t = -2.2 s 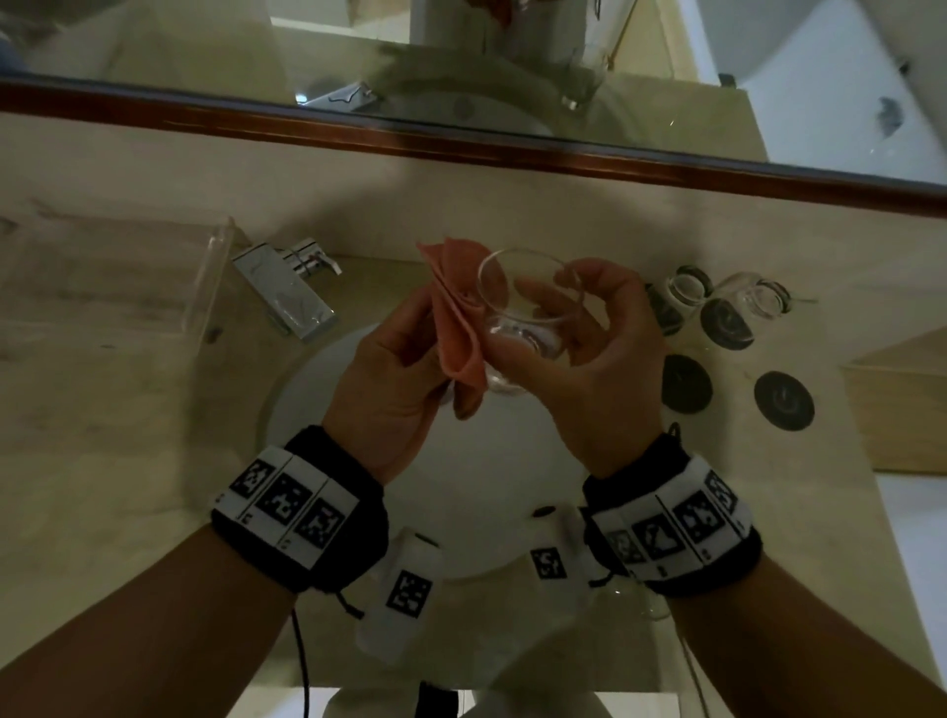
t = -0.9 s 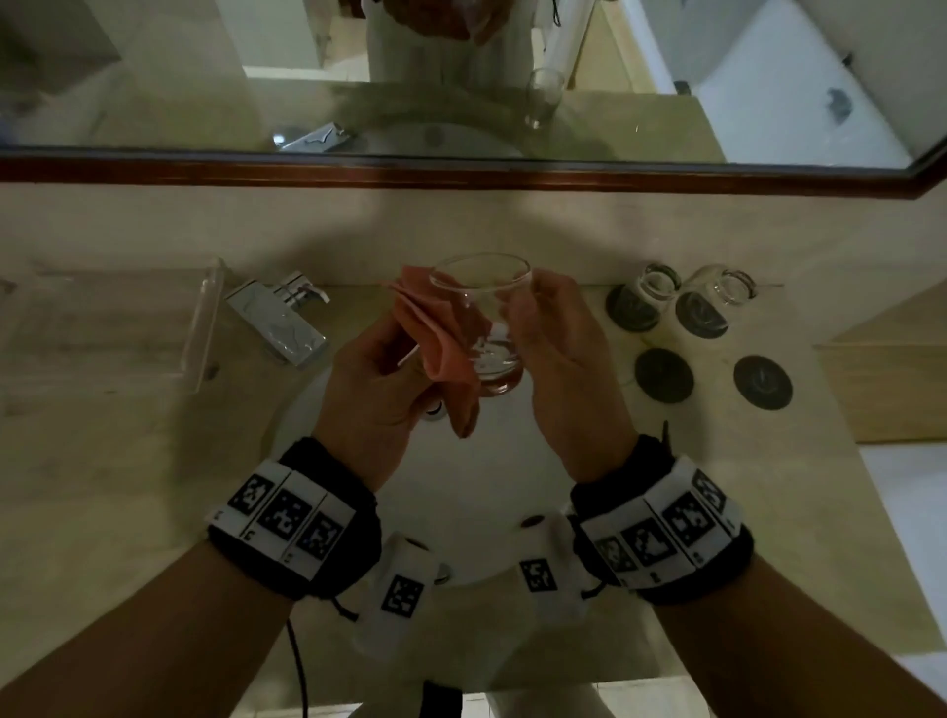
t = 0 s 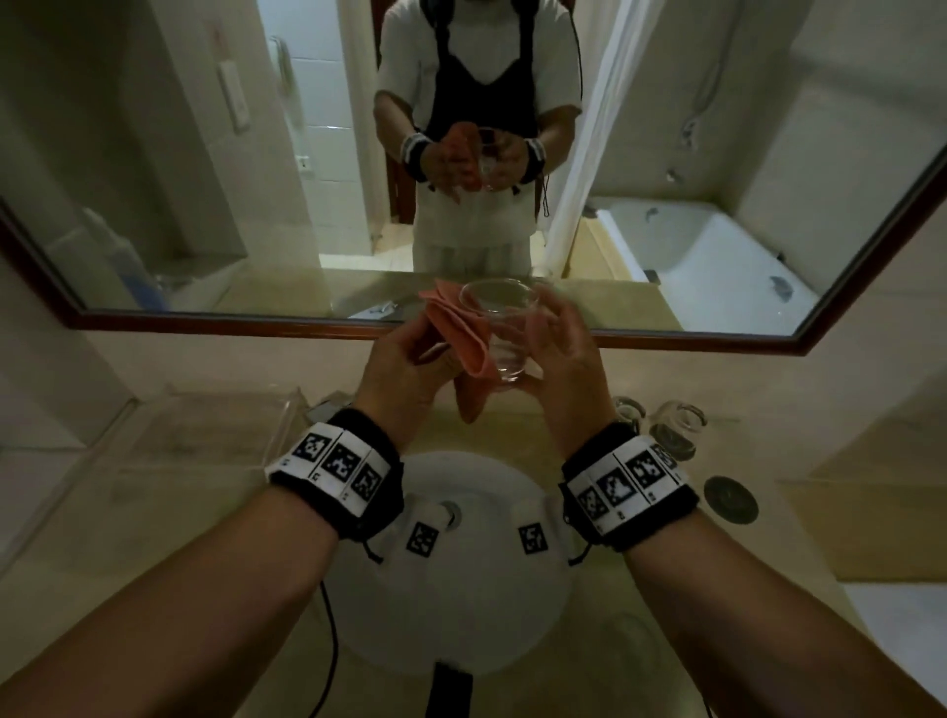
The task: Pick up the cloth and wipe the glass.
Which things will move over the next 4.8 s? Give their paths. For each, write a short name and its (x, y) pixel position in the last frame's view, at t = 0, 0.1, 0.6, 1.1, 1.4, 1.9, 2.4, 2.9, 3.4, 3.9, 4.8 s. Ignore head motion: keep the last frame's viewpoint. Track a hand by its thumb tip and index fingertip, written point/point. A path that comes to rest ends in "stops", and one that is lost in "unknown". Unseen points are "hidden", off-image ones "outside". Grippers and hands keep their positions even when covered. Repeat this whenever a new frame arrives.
orange-red cloth: (463, 343) (467, 333) (490, 313) (500, 317) (489, 331) (490, 349) (483, 341) (475, 337) (464, 335) (467, 334) (472, 325)
clear drinking glass: (499, 329) (502, 318) (534, 297) (536, 299) (538, 303) (535, 328) (528, 327) (517, 323) (516, 320) (519, 331) (520, 289)
left hand: (476, 352)/(473, 320) (481, 335)/(475, 302) (509, 319)/(501, 284) (518, 307)/(513, 289) (487, 302)/(511, 312) (486, 320)/(502, 322) (475, 306)/(493, 311) (468, 303)/(487, 308) (456, 298)/(476, 299) (463, 302)/(479, 305) (462, 287)/(490, 283)
right hand: (528, 302)/(525, 292) (529, 291)/(525, 286) (557, 258)/(547, 265) (533, 291)/(550, 255) (491, 344)/(523, 261) (538, 290)/(536, 287) (535, 291)/(528, 301) (524, 298)/(518, 309) (509, 321)/(517, 301) (503, 365)/(522, 310) (497, 323)/(547, 254)

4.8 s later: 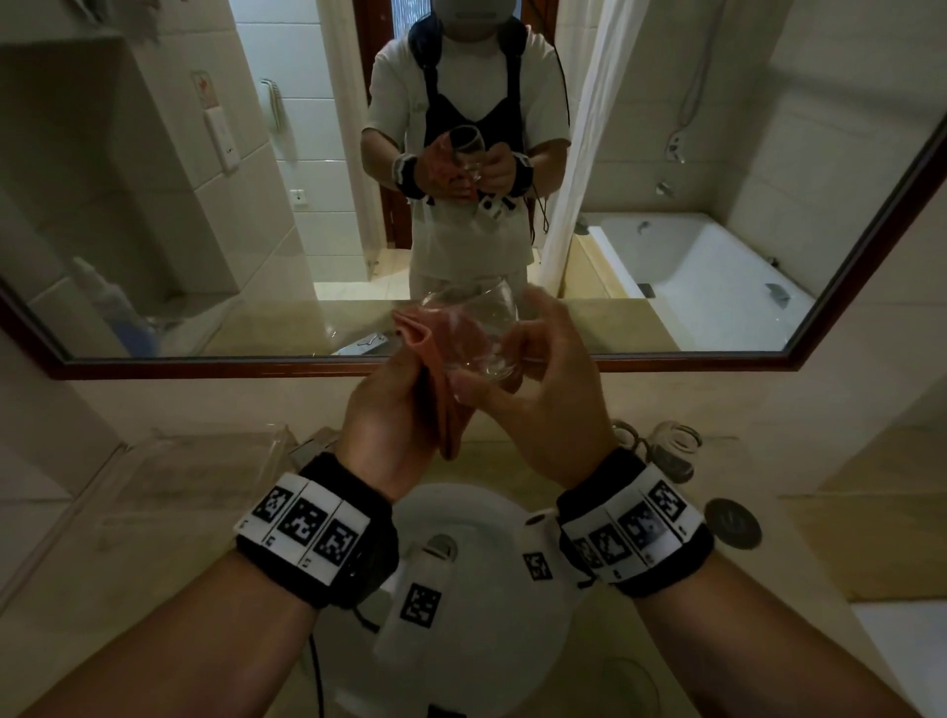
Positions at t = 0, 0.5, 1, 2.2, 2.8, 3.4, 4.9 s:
orange-red cloth: (435, 370) (438, 362) (458, 356) (452, 336) (473, 403) (556, 466) (565, 505)
clear drinking glass: (478, 333) (481, 338) (500, 337) (497, 327) (549, 354) (634, 443) (642, 499)
left hand: (419, 334)/(453, 325) (421, 337)/(452, 320) (452, 328)/(485, 315) (444, 316)/(473, 293) (467, 336)/(544, 352) (548, 415)/(578, 430) (540, 468)/(576, 479)
right hand: (453, 371)/(507, 296) (482, 353)/(516, 309) (529, 327)/(534, 313) (486, 332)/(510, 294) (495, 397)/(565, 309) (601, 469)/(668, 423) (626, 540)/(648, 501)

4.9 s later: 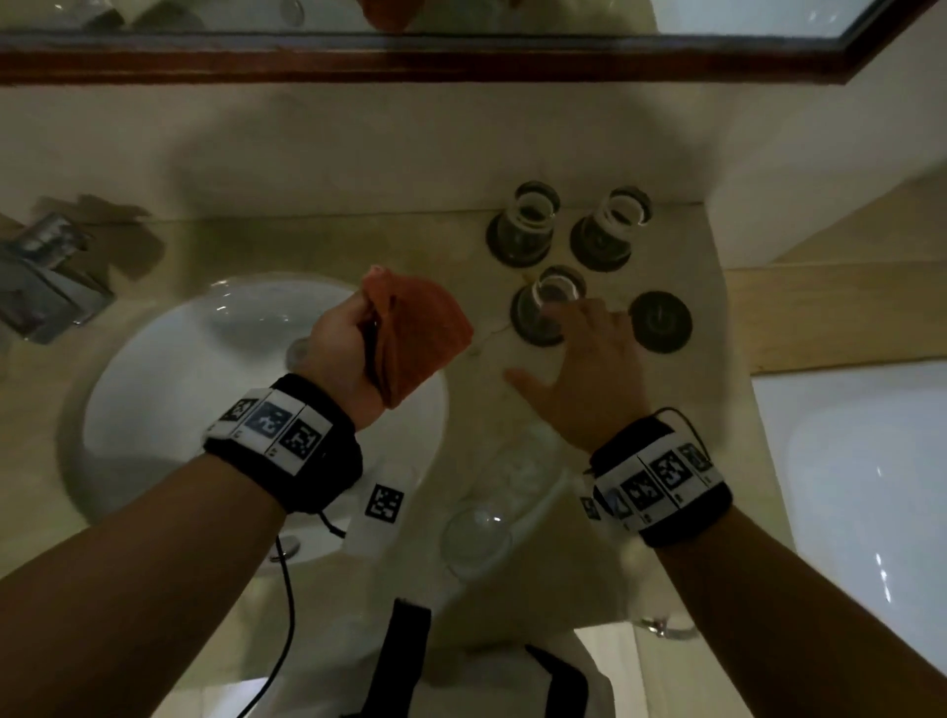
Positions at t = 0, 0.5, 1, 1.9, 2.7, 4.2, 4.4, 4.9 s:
orange-red cloth: (414, 332) (394, 439) (290, 414) (65, 323) outside outside outside outside
clear drinking glass: (479, 539) (479, 539) (366, 449) outside outside outside outside outside
left hand: (374, 274)/(434, 290) (368, 383)/(421, 396) (240, 355)/(320, 362) outside/(119, 250) outside outside outside outside
right hand: (505, 373)/(550, 313) (415, 571)/(472, 489) (324, 453)/(412, 416) outside outside/(85, 119) outside/(57, 108) outside outside

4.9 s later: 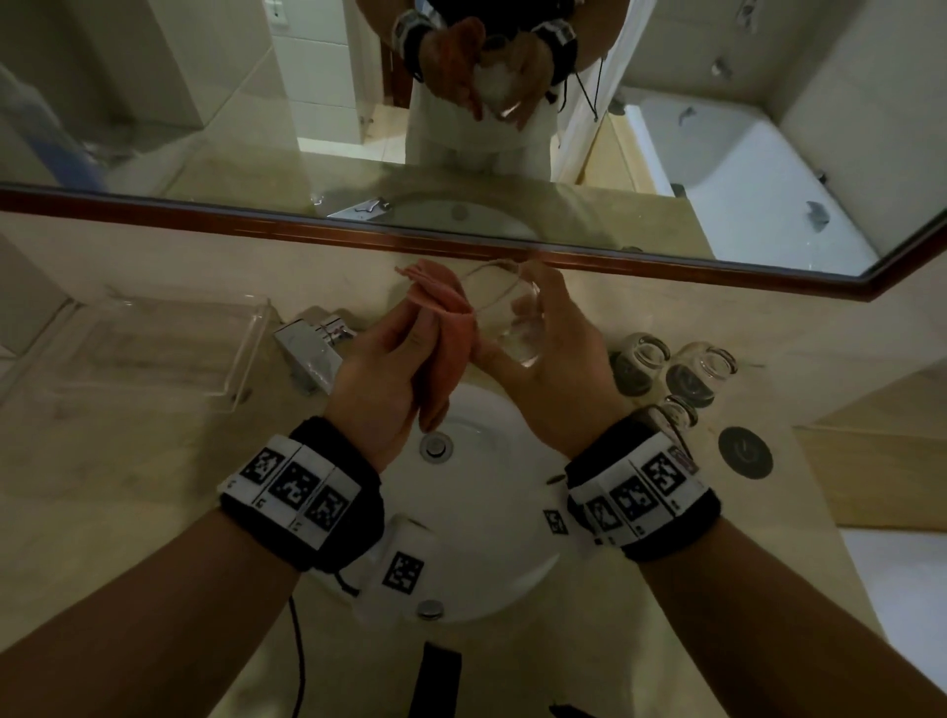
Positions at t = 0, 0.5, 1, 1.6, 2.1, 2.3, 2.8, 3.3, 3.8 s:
orange-red cloth: (445, 335) (454, 364) (436, 345) (463, 347) (461, 345) (460, 346) (461, 341) (454, 344) (458, 363)
clear drinking glass: (502, 314) (503, 333) (492, 322) (497, 334) (489, 338) (489, 340) (491, 339) (509, 347) (511, 300)
left hand: (428, 304)/(458, 304) (440, 323)/(471, 329) (408, 296)/(435, 308) (452, 323)/(458, 365) (438, 308)/(474, 320) (441, 303)/(460, 335) (449, 300)/(454, 341) (421, 301)/(462, 328) (422, 306)/(470, 310)
right hand: (460, 337)/(510, 268) (460, 347)/(504, 271) (486, 345)/(510, 298) (482, 310)/(500, 296) (474, 330)/(492, 313) (475, 351)/(495, 318) (478, 358)/(497, 311) (479, 389)/(519, 332) (461, 329)/(524, 261)

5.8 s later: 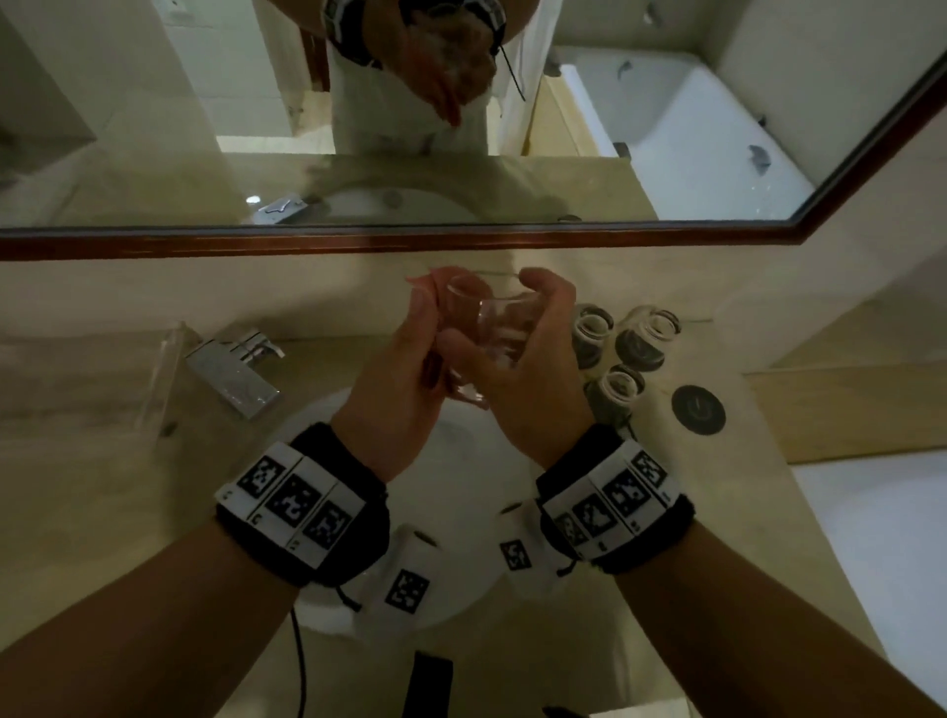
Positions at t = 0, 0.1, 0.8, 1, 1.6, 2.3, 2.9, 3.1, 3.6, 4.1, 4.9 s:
orange-red cloth: hidden (478, 314) (728, 375) (728, 379) (712, 367) (662, 343) (270, 450) (135, 470) (32, 428) (38, 342) (71, 391)
clear drinking glass: (488, 333) (503, 337) (761, 367) (744, 390) (697, 404) (699, 395) stops
right hand: (437, 349)/(517, 272) (480, 359)/(556, 276) (769, 353)/(805, 345) (751, 371)/(782, 367) (688, 401)/(720, 389) (674, 324)/(641, 338) (326, 415)/(305, 382) (205, 434)/(164, 416) (108, 401)/(77, 382) (105, 349)/(91, 352) (51, 453)/(93, 420)

